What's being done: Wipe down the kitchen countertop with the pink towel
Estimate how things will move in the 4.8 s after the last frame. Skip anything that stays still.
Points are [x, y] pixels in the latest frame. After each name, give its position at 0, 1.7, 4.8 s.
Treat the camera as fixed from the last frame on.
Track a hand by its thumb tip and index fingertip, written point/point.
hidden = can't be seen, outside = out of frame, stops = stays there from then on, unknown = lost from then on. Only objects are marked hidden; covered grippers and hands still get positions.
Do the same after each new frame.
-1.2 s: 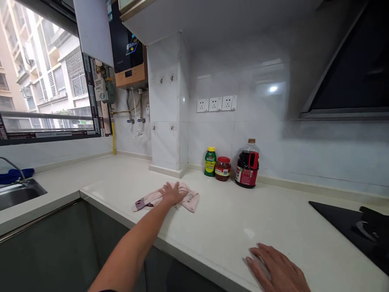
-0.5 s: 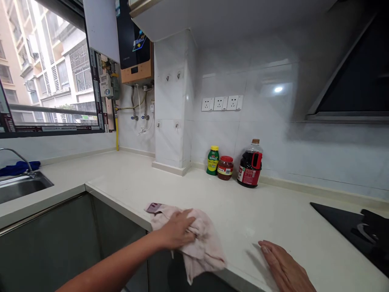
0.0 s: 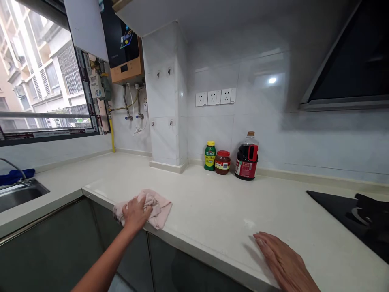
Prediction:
pink towel: [146, 208] [169, 229] hidden
left hand: [147, 208]/[146, 200] [133, 195]/[136, 197] [205, 228]/[207, 224]
right hand: [265, 254]/[255, 241] [161, 232]/[152, 224] unknown

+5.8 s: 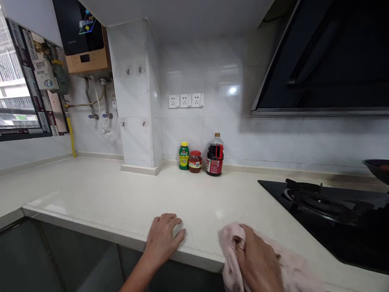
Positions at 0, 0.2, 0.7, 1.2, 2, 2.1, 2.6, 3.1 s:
pink towel: [258, 261] [253, 250] [263, 241] [239, 214] [253, 229] [256, 226] [201, 220] [221, 232]
left hand: [181, 231]/[183, 224] [181, 233]/[182, 226] [181, 235]/[182, 227] [183, 232]/[183, 223] [187, 235]/[183, 223] [188, 235]/[184, 223] [185, 231]/[180, 211] [186, 235]/[182, 214]
right hand: [242, 239]/[240, 229] [245, 222]/[244, 225] [257, 240]/[254, 231] [221, 211]/[230, 200] [258, 236]/[255, 222] [257, 233]/[253, 220] [191, 223]/[195, 207] [222, 235]/[220, 218]

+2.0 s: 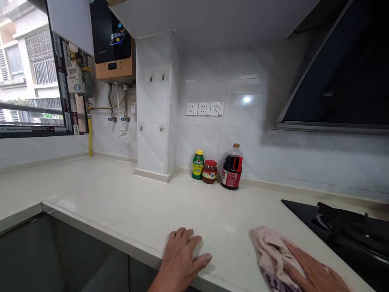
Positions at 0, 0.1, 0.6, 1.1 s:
pink towel: [283, 260] [286, 256] [221, 239] [245, 257]
left hand: [209, 257]/[203, 241] [210, 257]/[203, 241] [206, 251]/[199, 226] [208, 257]/[201, 230]
right hand: [290, 270]/[284, 251] [288, 265]/[282, 247] [210, 241]/[213, 223] [247, 262]/[242, 239]

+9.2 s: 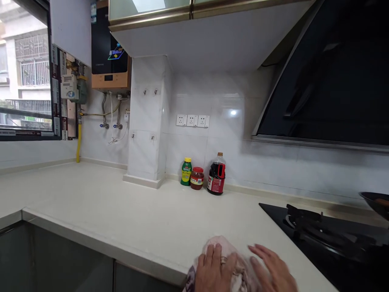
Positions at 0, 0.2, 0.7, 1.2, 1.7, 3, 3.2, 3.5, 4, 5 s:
pink towel: [224, 264] [211, 268] [194, 264] [288, 286] [221, 257] [237, 217] [202, 210] [168, 215] [236, 234] [193, 260]
left hand: outside/[231, 256] [189, 253]/[192, 230] [180, 239]/[182, 232] [184, 250]/[187, 241] [186, 250]/[187, 239] [188, 250]/[188, 240] [188, 250]/[187, 239] [185, 248]/[184, 238] [184, 246]/[184, 239] [181, 239]/[182, 228]

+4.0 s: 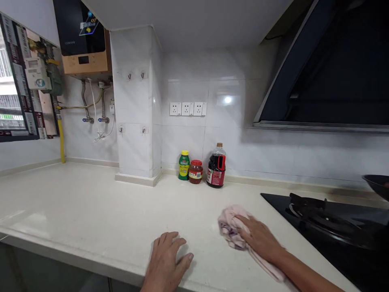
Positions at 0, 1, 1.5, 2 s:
pink towel: [242, 231] [198, 268] [198, 271] [198, 274]
left hand: [187, 255]/[187, 245] [184, 248]/[183, 233] [189, 251]/[189, 242] [180, 258]/[182, 245]
right hand: [240, 230]/[235, 218] outside/[192, 261] unknown

